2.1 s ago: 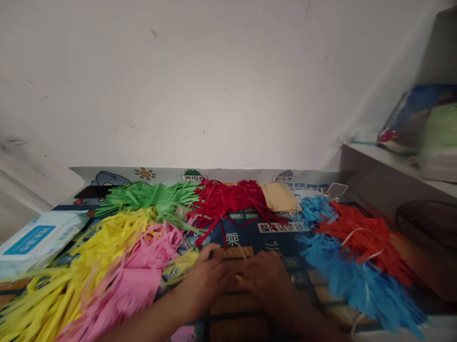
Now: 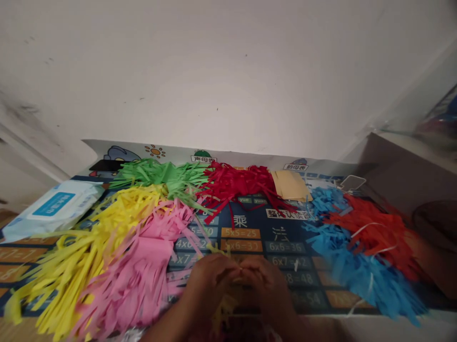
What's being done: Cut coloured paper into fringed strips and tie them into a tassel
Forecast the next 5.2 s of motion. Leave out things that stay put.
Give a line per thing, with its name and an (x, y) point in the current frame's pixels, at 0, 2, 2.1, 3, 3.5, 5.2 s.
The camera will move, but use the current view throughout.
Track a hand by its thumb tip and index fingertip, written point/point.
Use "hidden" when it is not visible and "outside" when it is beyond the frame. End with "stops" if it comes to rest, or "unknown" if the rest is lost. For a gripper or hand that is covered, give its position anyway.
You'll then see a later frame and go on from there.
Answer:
yellow fringed paper strip: (228, 296) (288, 287) (292, 288) hidden hidden hidden
long white string: (371, 280) (371, 280) (371, 280) (369, 269) (387, 271) hidden
left hand: (238, 268)/(239, 273) (264, 307)/(272, 298) (267, 299)/(273, 297) unknown
right hand: (245, 268)/(240, 271) (270, 288)/(269, 294) (273, 289)/(272, 296) (360, 227)/(349, 225) (384, 225)/(371, 233) unknown

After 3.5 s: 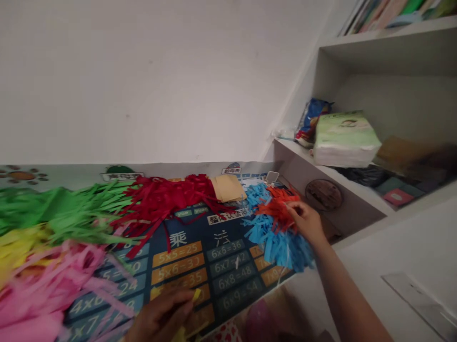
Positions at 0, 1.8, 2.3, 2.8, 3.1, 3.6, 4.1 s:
green fringed paper strip: (71, 220) (71, 220) (77, 216) (131, 223) (170, 274) (187, 288) (186, 288)
long white string: (293, 242) hidden hidden (260, 254) stops

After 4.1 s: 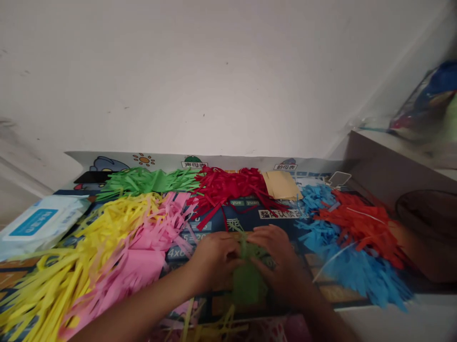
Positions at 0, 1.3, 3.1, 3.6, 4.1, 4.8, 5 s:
green fringed paper strip: (248, 269) (261, 267) (230, 252) (231, 251) (236, 252) (233, 255) (230, 254)
left hand: (242, 262)/(235, 262) (258, 280)/(260, 262) (227, 249)/(222, 249) (212, 247)/(225, 240) (237, 279)/(244, 261) (225, 260)/(222, 270) (222, 255)/(219, 261)
right hand: (254, 258)/(247, 243) (266, 246)/(265, 250) (239, 265)/(228, 260) (245, 256)/(236, 254) (246, 269)/(234, 268) (241, 250)/(242, 258) (235, 243)/(240, 250)

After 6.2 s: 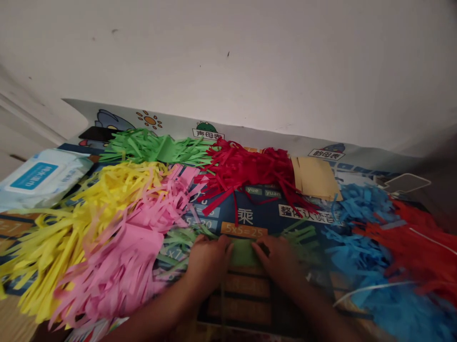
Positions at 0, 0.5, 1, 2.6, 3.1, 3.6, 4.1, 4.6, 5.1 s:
left hand: (229, 244)/(226, 248) (230, 243)/(230, 240) (247, 268)/(238, 252) (222, 263)/(230, 265) (227, 249)/(223, 256) (232, 260)/(234, 260) (230, 248)/(229, 254) (229, 257)/(234, 263) (229, 252)/(225, 257)
right hand: (254, 243)/(255, 246) (259, 240)/(259, 236) (261, 250)/(254, 247) (262, 264)/(257, 266) (259, 249)/(266, 256) (261, 261)/(258, 259) (259, 254)/(257, 252) (262, 263)/(259, 262) (262, 255)/(264, 257)

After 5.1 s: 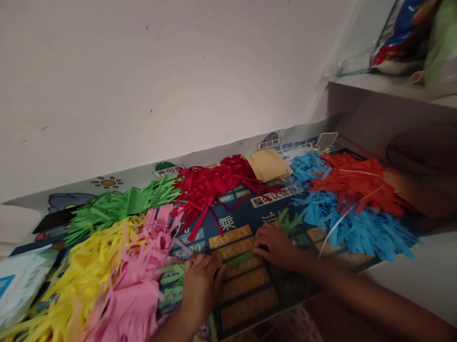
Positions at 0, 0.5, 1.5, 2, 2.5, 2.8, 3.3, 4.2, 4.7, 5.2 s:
green fringed paper strip: (239, 259) (239, 260) (241, 259) (242, 256) (245, 304) (243, 321) (245, 309) (244, 281) (240, 289) (225, 318)
left hand: (222, 263)/(223, 270) (229, 268)/(233, 267) (225, 262)/(226, 266) (239, 262)/(242, 260) (230, 302)/(242, 291) (234, 306)/(239, 300) (248, 303)/(255, 299) (254, 276)/(253, 277) (242, 271)/(239, 266) (234, 270)/(236, 274)
right hand: (253, 250)/(256, 252) (251, 257)/(252, 258) (255, 251)/(258, 254) (250, 255)/(253, 257) (242, 294)/(244, 293) (241, 309)/(246, 305) (254, 288)/(259, 286) (251, 274)/(256, 279) (296, 190)/(298, 193) (272, 230)/(270, 230)

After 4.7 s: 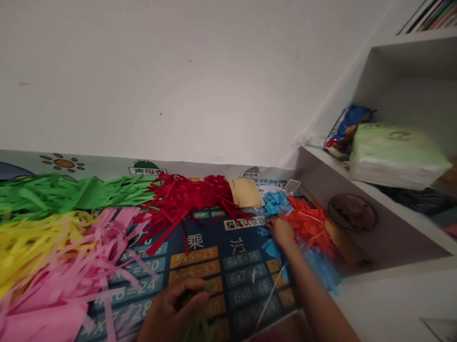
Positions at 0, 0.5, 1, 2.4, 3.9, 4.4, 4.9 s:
green fringed paper strip: (200, 314) outside outside outside (218, 317) (206, 333) outside
long white string: (277, 280) (277, 280) (277, 280) (277, 280) (290, 279) (280, 300) (235, 318)
left hand: (206, 293)/(203, 288) (202, 289)/(200, 295) (194, 305)/(198, 309) (207, 328)/(207, 327) (226, 321)/(222, 325) unknown
right hand: (266, 221)/(267, 224) (243, 253)/(241, 253) (204, 301)/(207, 297) (208, 323)/(212, 326) (285, 281)/(280, 288) (308, 260)/(308, 262) (254, 285)/(256, 290)

